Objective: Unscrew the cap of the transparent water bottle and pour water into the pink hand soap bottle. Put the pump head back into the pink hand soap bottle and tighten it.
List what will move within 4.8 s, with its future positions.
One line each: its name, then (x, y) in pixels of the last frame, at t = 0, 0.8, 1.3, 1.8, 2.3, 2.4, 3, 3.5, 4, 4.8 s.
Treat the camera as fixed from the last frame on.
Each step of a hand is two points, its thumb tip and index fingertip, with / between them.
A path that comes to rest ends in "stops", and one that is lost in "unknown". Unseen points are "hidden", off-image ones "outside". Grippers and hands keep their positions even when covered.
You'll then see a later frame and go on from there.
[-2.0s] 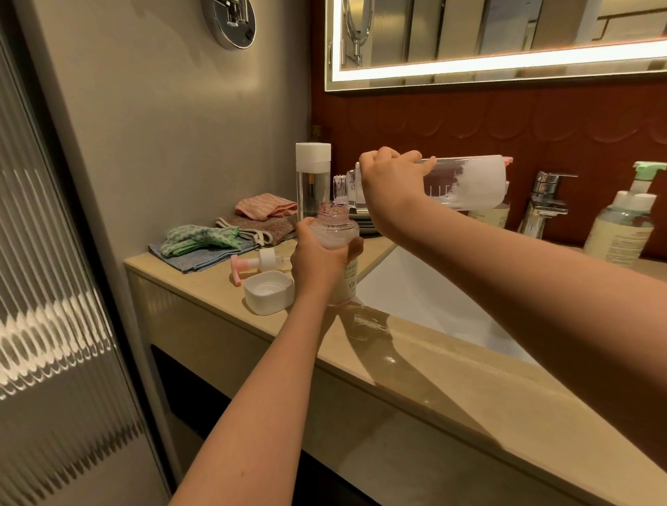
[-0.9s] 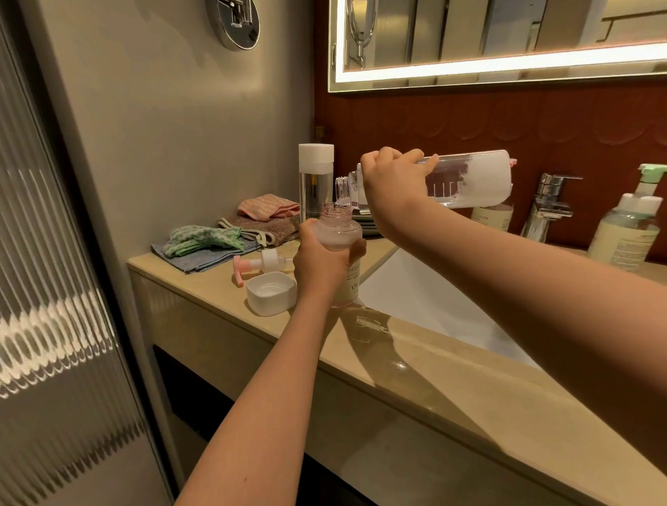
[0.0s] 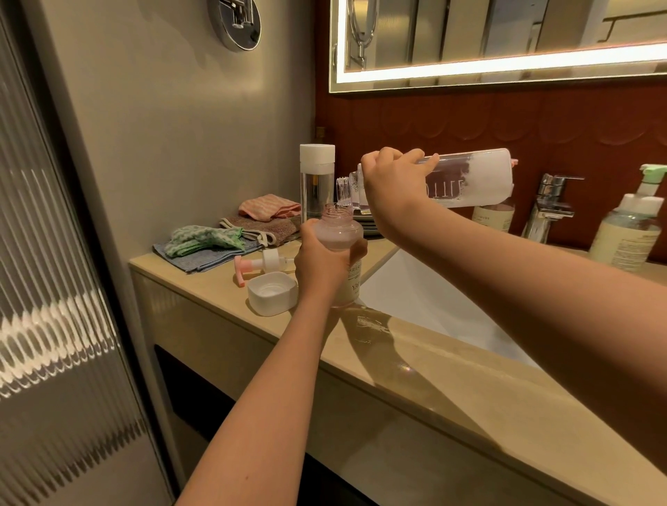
transparent water bottle: (430, 183) (431, 186) (430, 204) (394, 219) (371, 220) (369, 218) (360, 212) stops
pink and white pump head: (263, 263) (263, 263) (263, 263) (263, 263) (263, 263) (263, 263) (266, 245) (233, 195) (237, 129) (272, 94)
left hand: (365, 237)/(318, 218) (364, 238)/(318, 218) (363, 238)/(318, 216) (365, 251)/(320, 219) (293, 243)/(289, 211) (289, 250)/(283, 222) (269, 259)/(265, 232) (234, 210)/(239, 173) (235, 141)/(257, 98) (239, 158)/(286, 121)
right hand: (385, 199)/(377, 150) (388, 201)/(380, 151) (394, 215)/(387, 177) (371, 219)/(396, 184) (345, 208)/(371, 197) (346, 206)/(371, 195) (344, 202)/(384, 174) (369, 202)/(393, 174) (313, 252)/(350, 227) (304, 253)/(361, 227)

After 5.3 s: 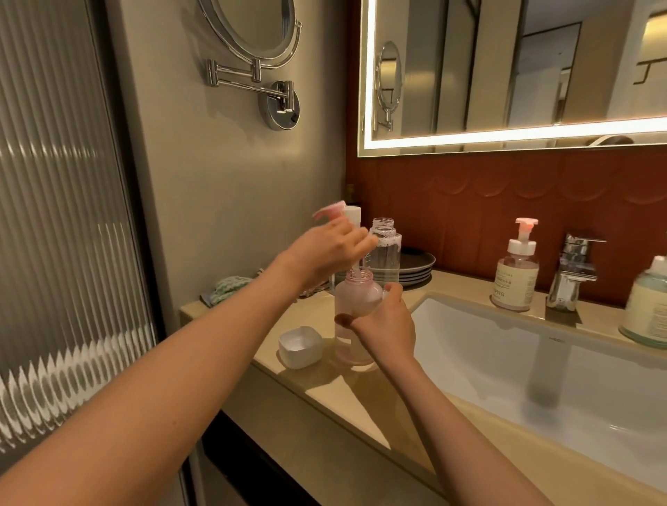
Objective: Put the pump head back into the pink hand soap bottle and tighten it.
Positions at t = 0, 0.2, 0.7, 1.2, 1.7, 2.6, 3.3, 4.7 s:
pink and white pump head: (341, 230) (357, 242) (361, 243) (360, 259) stops
left hand: (313, 274)/(354, 248) (332, 288)/(381, 262) (365, 310)/(396, 257) (376, 267)/(352, 256) (376, 265)/(358, 256) (373, 270)/(366, 260) (368, 271)/(363, 257) (357, 273)/(363, 260)

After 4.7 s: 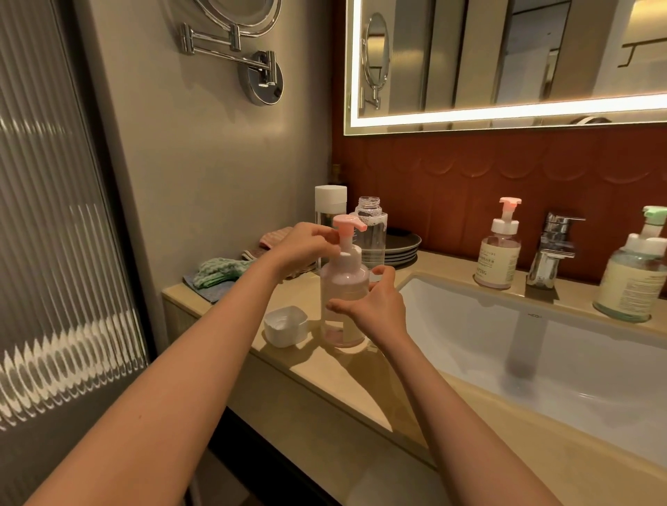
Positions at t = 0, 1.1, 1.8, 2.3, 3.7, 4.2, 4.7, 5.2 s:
transparent water bottle: (370, 251) (370, 251) (370, 251) (370, 251) (344, 251) stops
white bottle cap: (285, 327) (285, 327) (285, 327) (289, 328) (322, 197) (342, 198) stops
left hand: (342, 251)/(349, 238) (350, 261)/(343, 236) (349, 264)/(343, 241) (297, 344)/(278, 290) (334, 194)/(324, 181) (359, 194)/(349, 189) (356, 199)/(366, 199) (375, 192)/(348, 189)
right hand: (327, 299)/(370, 264) (328, 300)/(369, 265) (327, 307)/(372, 265) (376, 311)/(377, 284) (330, 249)/(353, 229) (335, 245)/(353, 224) stops

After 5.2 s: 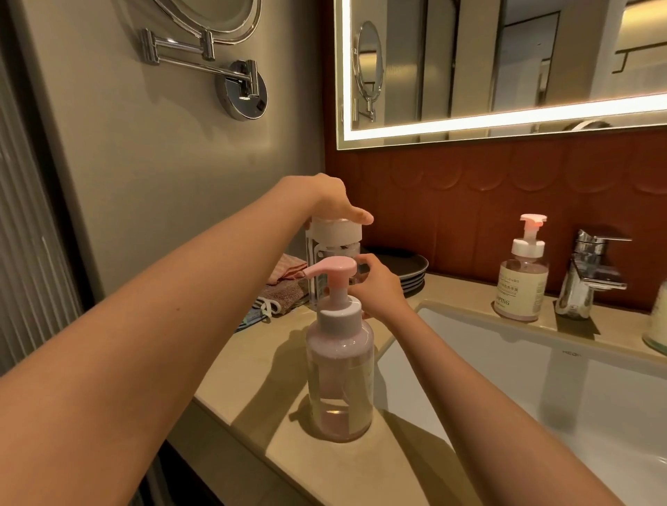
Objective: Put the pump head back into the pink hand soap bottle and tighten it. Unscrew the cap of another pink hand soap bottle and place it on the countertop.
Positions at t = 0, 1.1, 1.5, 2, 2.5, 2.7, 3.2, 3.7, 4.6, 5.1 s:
transparent water bottle: (336, 287) (337, 287) (336, 287) (310, 284) (299, 271) stops
pink hand soap bottle: (340, 377) (340, 377) (340, 377) (340, 377) (340, 377) (340, 377) (340, 378) (367, 364) (457, 278) (461, 273)
pink and white pump head: (339, 294) (339, 294) (339, 294) (339, 294) (339, 294) (339, 294) (339, 294) (374, 283) (463, 233) (464, 228)
white bottle cap: (337, 228) (338, 231) (338, 231) (306, 229) (296, 222) stops
left hand: (374, 216)/(342, 212) (337, 237)/(353, 224) (328, 239)/(368, 216) (327, 278)/(293, 248) (310, 267)/(278, 244) (303, 269)/(264, 247) (348, 397)/(330, 311) (395, 356)/(356, 312) (477, 272)/(448, 256) (478, 267)/(446, 253)
right hand: (332, 284)/(351, 255) (332, 283)/(349, 256) (326, 282)/(348, 254) (332, 298)/(329, 291) (344, 322)/(340, 317) (341, 324)/(340, 324) (382, 356)/(366, 344) (400, 350)/(392, 333) (476, 283)/(475, 269) (475, 277)/(477, 267)

